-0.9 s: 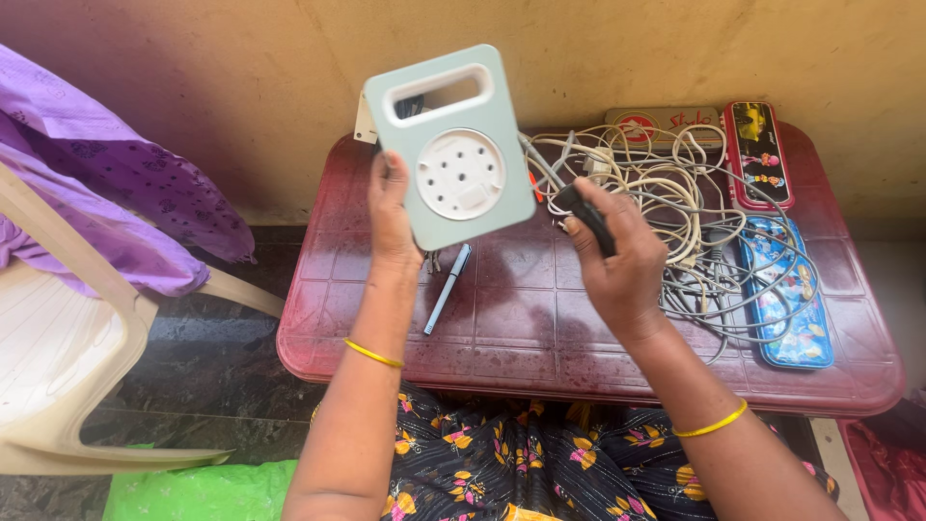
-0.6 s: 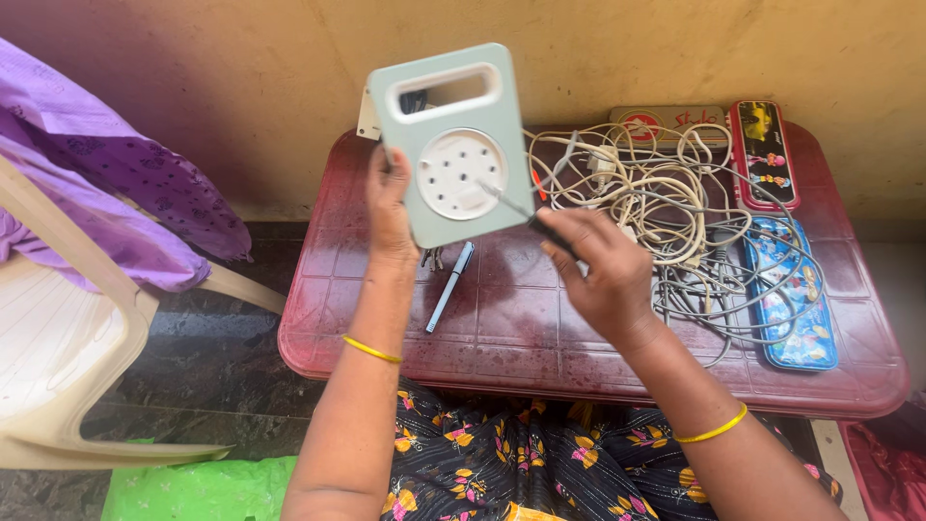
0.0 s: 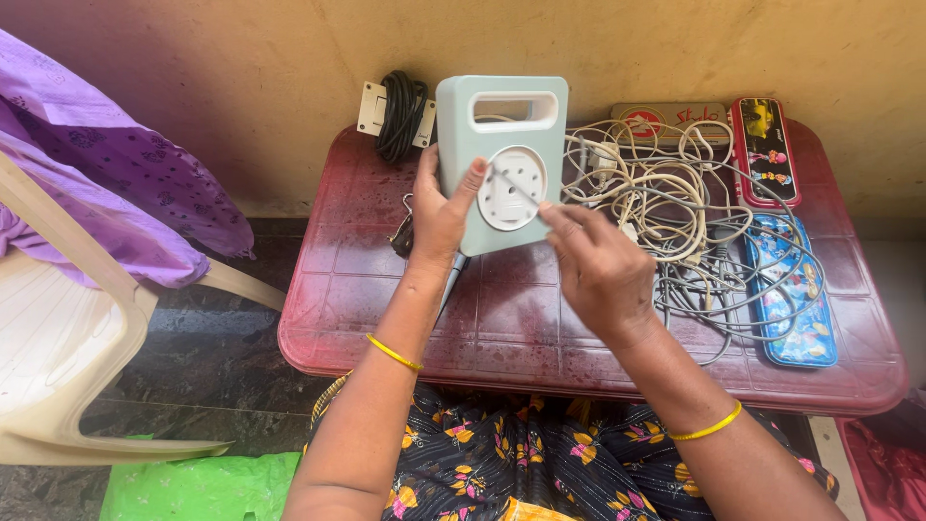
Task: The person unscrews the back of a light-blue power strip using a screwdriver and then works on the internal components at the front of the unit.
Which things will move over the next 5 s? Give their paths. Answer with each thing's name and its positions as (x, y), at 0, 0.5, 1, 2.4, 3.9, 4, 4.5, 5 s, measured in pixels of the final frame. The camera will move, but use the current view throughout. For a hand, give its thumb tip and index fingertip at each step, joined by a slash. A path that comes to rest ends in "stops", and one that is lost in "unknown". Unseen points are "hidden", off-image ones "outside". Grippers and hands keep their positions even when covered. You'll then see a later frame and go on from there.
light-blue power strip reel: (502, 162) (443, 141) (473, 153) (368, 121) (476, 145) (476, 142) (488, 139) (423, 131)
black-handled screwdriver: (541, 207) (552, 215) (531, 235) (732, 173) (509, 240) (513, 238) (531, 212) (556, 204)
left hand: (484, 163)/(461, 138) (391, 143)/(402, 123) (413, 152)/(423, 126) (303, 146)/(341, 115) (432, 147)/(434, 132) (440, 147)/(439, 134) (441, 141)/(448, 132) (368, 135)/(381, 120)
right hand: (554, 234)/(544, 205) (563, 236)/(559, 205) (554, 247)/(531, 236) (698, 159)/(704, 166) (518, 256)/(513, 233) (520, 253)/(517, 230) (533, 228)/(545, 198) (561, 228)/(563, 189)

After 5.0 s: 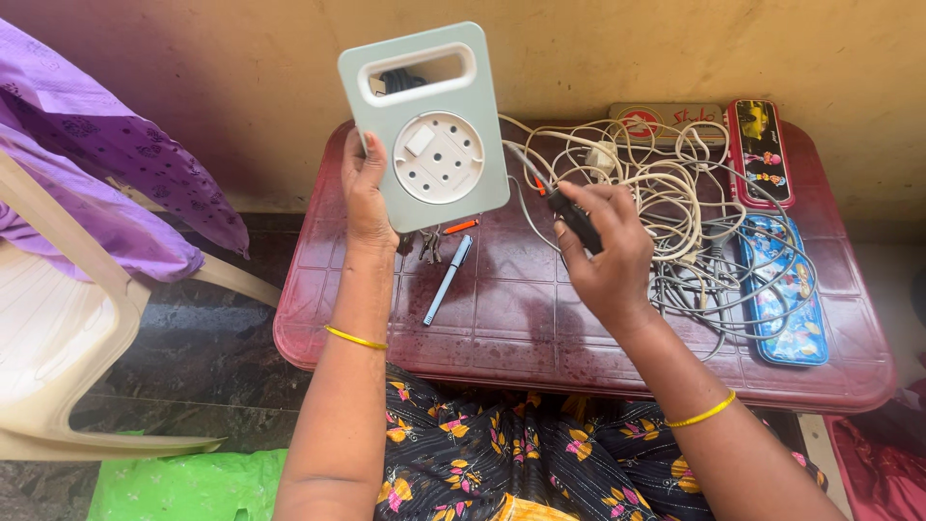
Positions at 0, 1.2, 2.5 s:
light-blue power strip reel: (425, 127) (485, 170) (513, 157)
black-handled screwdriver: (558, 201) (548, 235) (541, 211)
left hand: (371, 131)/(384, 116) (460, 179)/(444, 134) (504, 160)/(467, 137)
right hand: (562, 225)/(565, 186) (568, 257)/(546, 226) (550, 242)/(531, 200)

